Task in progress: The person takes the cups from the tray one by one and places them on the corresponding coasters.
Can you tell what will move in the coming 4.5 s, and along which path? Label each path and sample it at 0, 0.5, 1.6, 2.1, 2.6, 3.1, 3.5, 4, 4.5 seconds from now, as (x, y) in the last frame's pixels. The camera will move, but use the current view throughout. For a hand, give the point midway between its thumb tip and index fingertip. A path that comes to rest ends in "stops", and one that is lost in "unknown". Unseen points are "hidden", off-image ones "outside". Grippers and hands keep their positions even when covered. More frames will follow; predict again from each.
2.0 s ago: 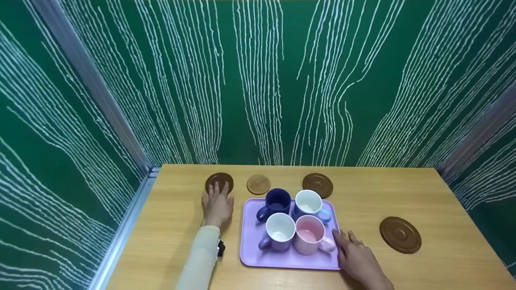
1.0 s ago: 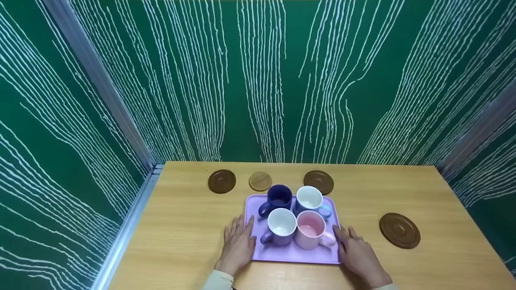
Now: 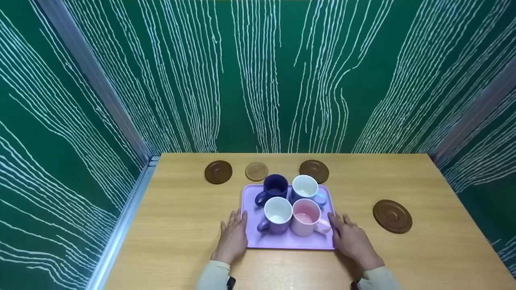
large dark brown coaster: (393, 216) (393, 216) (391, 215) (391, 215) (387, 209) (378, 198) (370, 190) (364, 183) (359, 177)
right hand: (341, 219) (341, 219) (395, 213) (394, 211) (387, 207) (379, 197) (372, 189) (367, 182) (361, 176)

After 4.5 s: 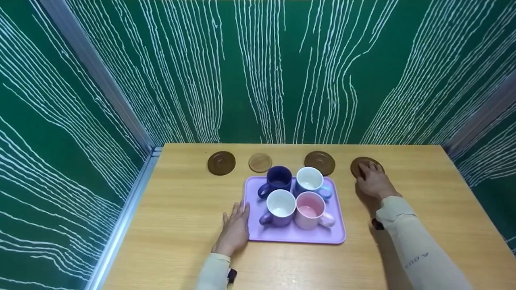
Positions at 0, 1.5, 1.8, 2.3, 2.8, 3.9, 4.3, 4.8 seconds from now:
right hand: (369, 168) (369, 163) (372, 161) (380, 163) (366, 194) (347, 212) stops

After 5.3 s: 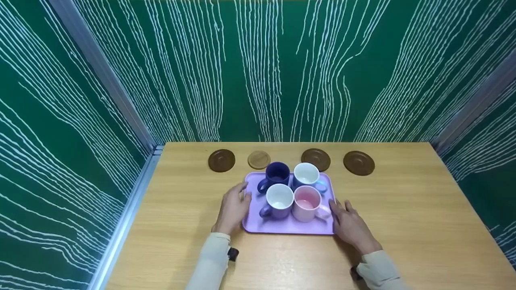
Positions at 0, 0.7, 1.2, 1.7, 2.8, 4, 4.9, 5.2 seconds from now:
dark blue mug: (277, 176) (277, 175) (277, 175) (277, 175) (260, 161) (219, 150) stops
left hand: (259, 186) (272, 183) (274, 184) (274, 185) (261, 170) (229, 160) stops

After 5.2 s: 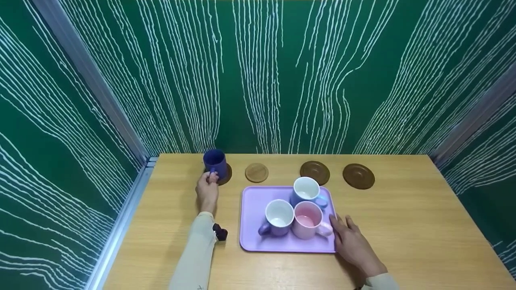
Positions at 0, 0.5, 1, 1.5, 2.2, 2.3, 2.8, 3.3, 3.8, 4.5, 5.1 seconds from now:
purple mug with white interior: (279, 217) (279, 217) (279, 217) (279, 217) (279, 217) (279, 217) (279, 218) (279, 218) (279, 217) (268, 189) (257, 158)
left hand: (225, 172) (214, 174) (240, 184) (260, 202) (274, 221) (274, 223) (277, 227) (275, 229) (277, 228) (271, 204) (267, 171)

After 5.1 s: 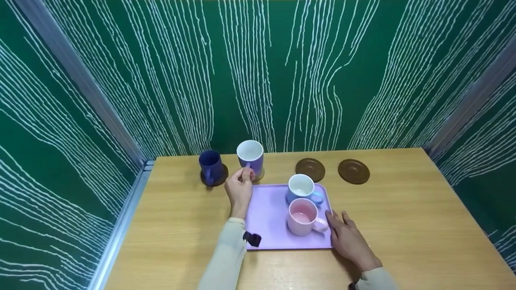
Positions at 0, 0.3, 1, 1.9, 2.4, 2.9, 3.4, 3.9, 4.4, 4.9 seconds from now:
left hand: (261, 169) (262, 165) (265, 168) (266, 170) (266, 169) (262, 169) (244, 173) (243, 181) (248, 193) (252, 207)

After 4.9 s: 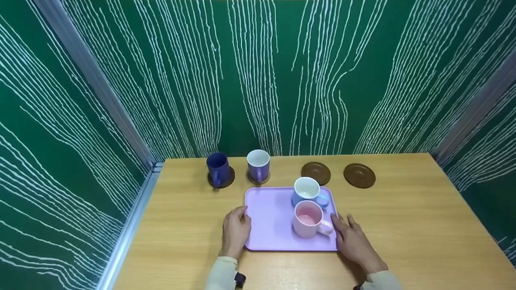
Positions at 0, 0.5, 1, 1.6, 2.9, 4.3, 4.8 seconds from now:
light blue mug: (306, 192) (306, 192) (306, 192) (306, 192) (306, 192) (308, 194) (314, 185)
right hand: (344, 220) (344, 220) (345, 220) (344, 220) (336, 195) (333, 205) (337, 197)

